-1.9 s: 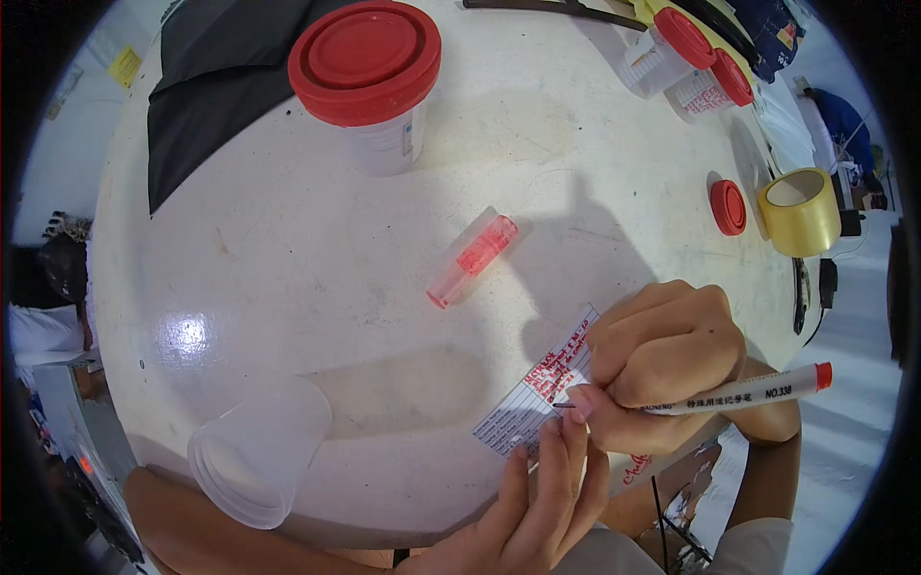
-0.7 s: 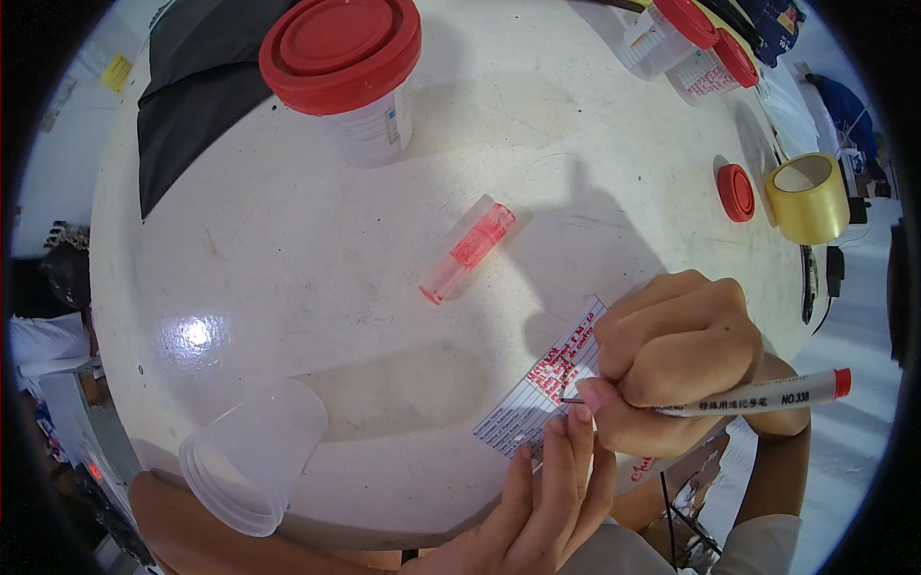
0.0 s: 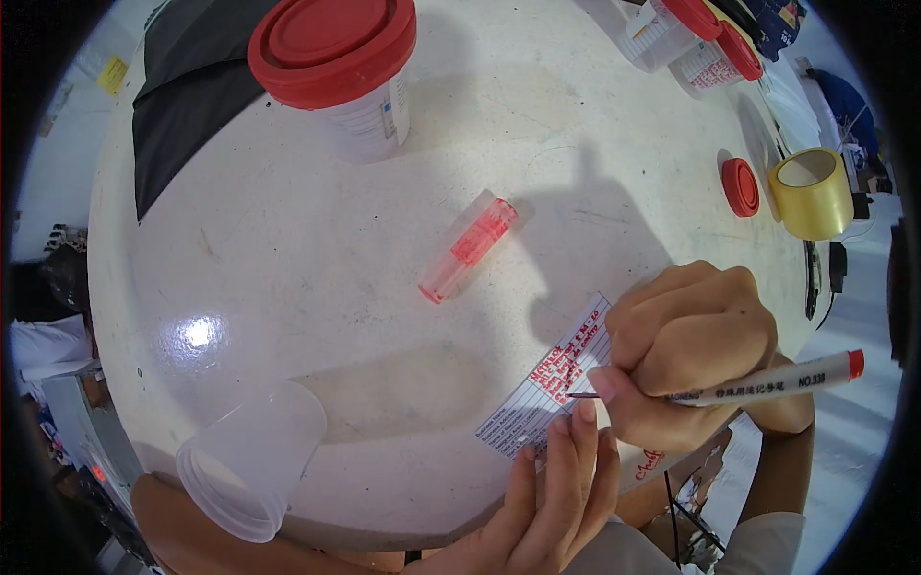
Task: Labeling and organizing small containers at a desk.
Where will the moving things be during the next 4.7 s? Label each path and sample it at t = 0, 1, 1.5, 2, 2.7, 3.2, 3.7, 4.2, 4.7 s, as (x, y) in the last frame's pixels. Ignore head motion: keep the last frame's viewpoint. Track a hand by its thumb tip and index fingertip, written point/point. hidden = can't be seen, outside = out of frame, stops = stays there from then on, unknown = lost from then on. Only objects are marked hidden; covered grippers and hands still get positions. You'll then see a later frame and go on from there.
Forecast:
white marker with red end: (734, 390) (741, 384) (739, 377) (734, 386) (723, 356) (700, 376) (710, 388) (725, 391) (725, 388)
left hand: (563, 491)/(589, 437) (566, 489)/(591, 436) (543, 466)/(586, 429) (546, 476)/(582, 431) (568, 498)/(599, 435) (577, 498)/(601, 432) (571, 503)/(598, 436) (553, 472)/(585, 429) (559, 479)/(599, 427)
right hand: (590, 376)/(668, 384) (601, 369)/(673, 378) (610, 359)/(680, 373) (610, 474)/(655, 382) (604, 425)/(647, 342) (581, 433)/(628, 391) (573, 431)/(621, 405) (580, 379)/(645, 390) (573, 378)/(644, 388)

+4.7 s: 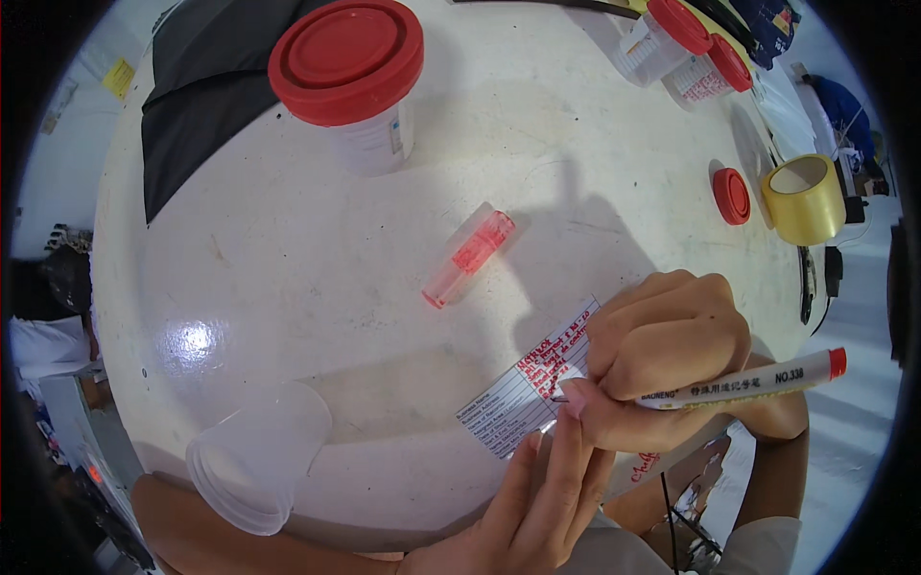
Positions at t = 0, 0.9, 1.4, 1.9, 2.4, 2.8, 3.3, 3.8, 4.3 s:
white marker with red end: (712, 388) (724, 407) (725, 416) (724, 416) (724, 416) (729, 409) (715, 341) (713, 348) (713, 376)
left hand: (555, 481)/(592, 430) (561, 476)/(585, 429) (550, 494)/(576, 448) (558, 493)/(582, 439) (555, 494)/(579, 439) unknown
right hand: (565, 382)/(634, 391) (567, 380)/(655, 392) (574, 402)/(648, 403) (571, 378)/(650, 389) (575, 371)/(653, 387) (588, 433)/(660, 404) (580, 376)/(625, 341) (578, 390)/(630, 347) (578, 391)/(643, 391)

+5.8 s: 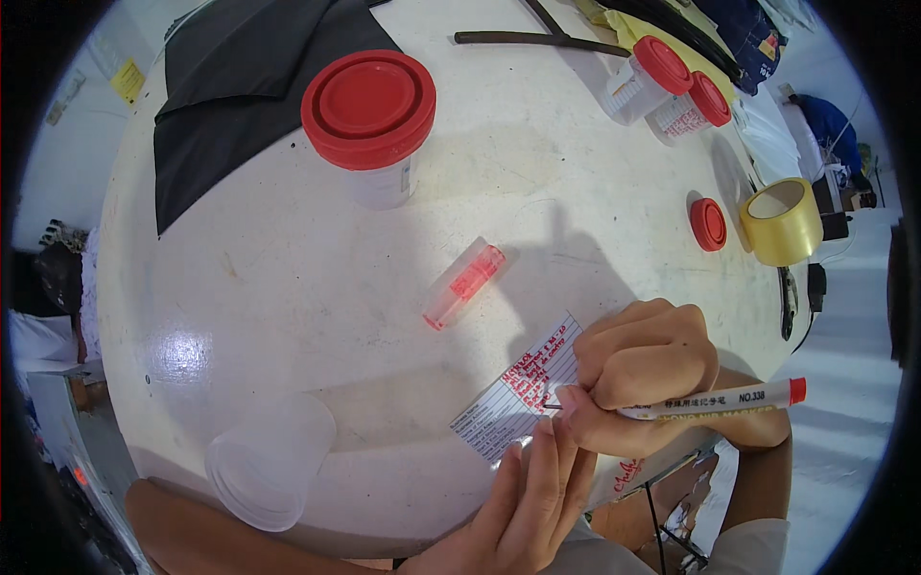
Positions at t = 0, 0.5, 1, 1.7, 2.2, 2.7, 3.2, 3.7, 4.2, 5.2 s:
white marker with red end: (688, 404) (692, 390) (693, 392) (692, 402) (700, 391) (692, 402) (694, 405) (694, 408) (699, 414) (726, 227)
clear red-stained marker cap: (463, 283) (463, 283) (463, 283) (463, 283) (463, 283) (463, 283) (463, 283) (463, 283) (463, 283) (475, 224)
right hand: (557, 393)/(624, 401) (565, 393)/(632, 398) (566, 388)/(634, 393) (568, 384)/(636, 392) (581, 387)/(649, 389) (566, 394)/(635, 399) (567, 418)/(581, 404) (569, 388)/(640, 396) (572, 389)/(644, 399) (744, 185)/(721, 197)

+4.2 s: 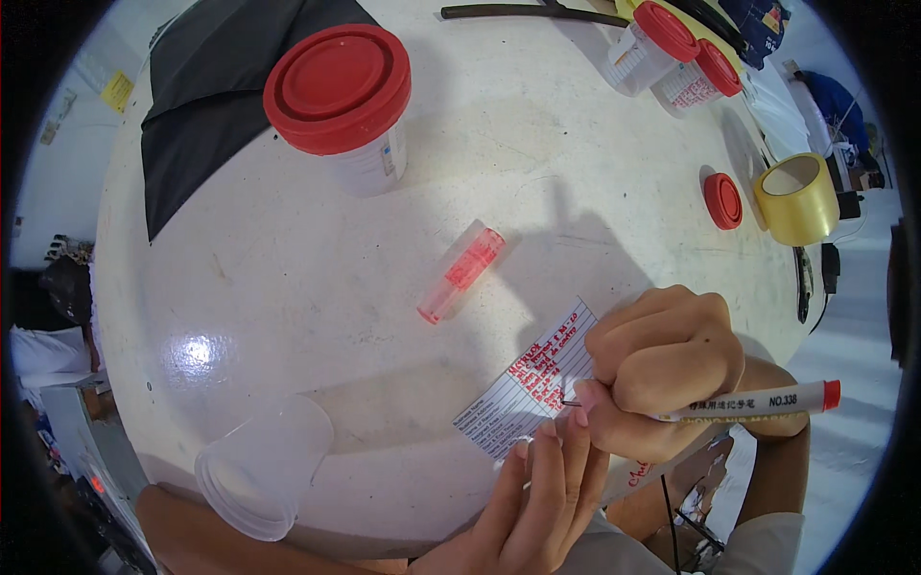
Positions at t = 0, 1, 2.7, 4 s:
white marker with red end: (712, 407) (730, 203) (797, 468) (797, 468)
clear red-stained marker cap: (460, 273) (481, 216) (824, 446) (824, 446)
white label with red writing: (522, 384) (522, 384) (614, 356) (698, 245)
clear plastic specimen cup: (263, 466) (263, 466) (263, 466) (595, 228)
left hand: (551, 488)/(579, 434) (437, 264)/(439, 220) (549, 368)/(617, 256) (630, 271)/(531, 12)
right hand: (580, 380)/(655, 391) (757, 164)/(733, 176) (700, 333)/(736, 236) (681, 149)/(668, 161)

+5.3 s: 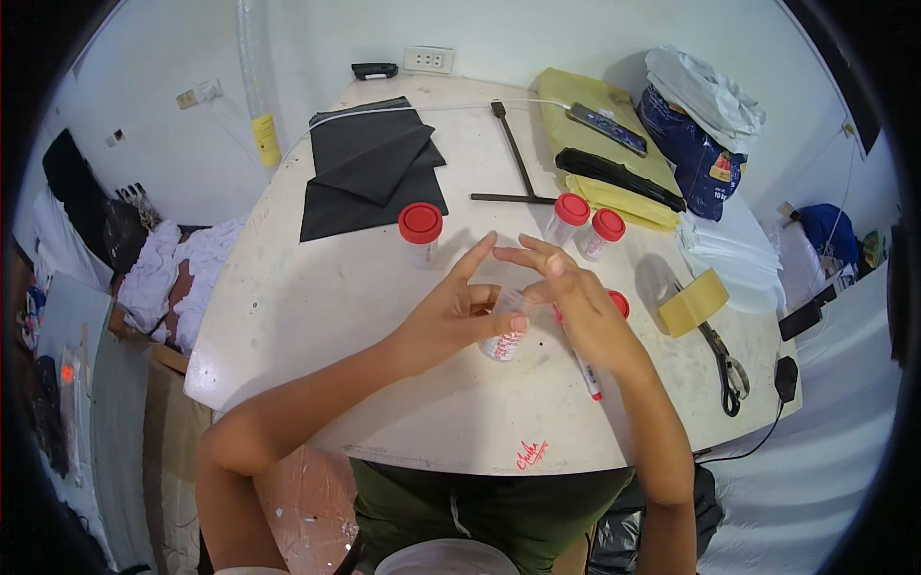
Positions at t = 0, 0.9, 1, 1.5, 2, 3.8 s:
white label with red writing: (502, 345) (499, 353) (502, 363) (507, 364) (499, 360) hidden
clear plastic specimen cup: (507, 325) (514, 343) (510, 356) (517, 356) (506, 356) (524, 216)
red screw lid: (617, 303) (566, 314) (549, 331) (552, 333) (536, 330) (533, 198)
specimen cup with red lid and printed label: (420, 234) (420, 234) (420, 234) (420, 234) (420, 234) (456, 267)
left hand: (521, 321)/(488, 242) (506, 292)/(530, 324) (512, 296)/(537, 334) (508, 299)/(530, 331) (506, 306)/(512, 292) (122, 450)/(94, 471)
right hand: (547, 259)/(515, 293) (578, 336)/(563, 284) (563, 359)/(541, 307) (563, 328)/(546, 308) (547, 366)/(520, 310) (456, 286)/(435, 242)

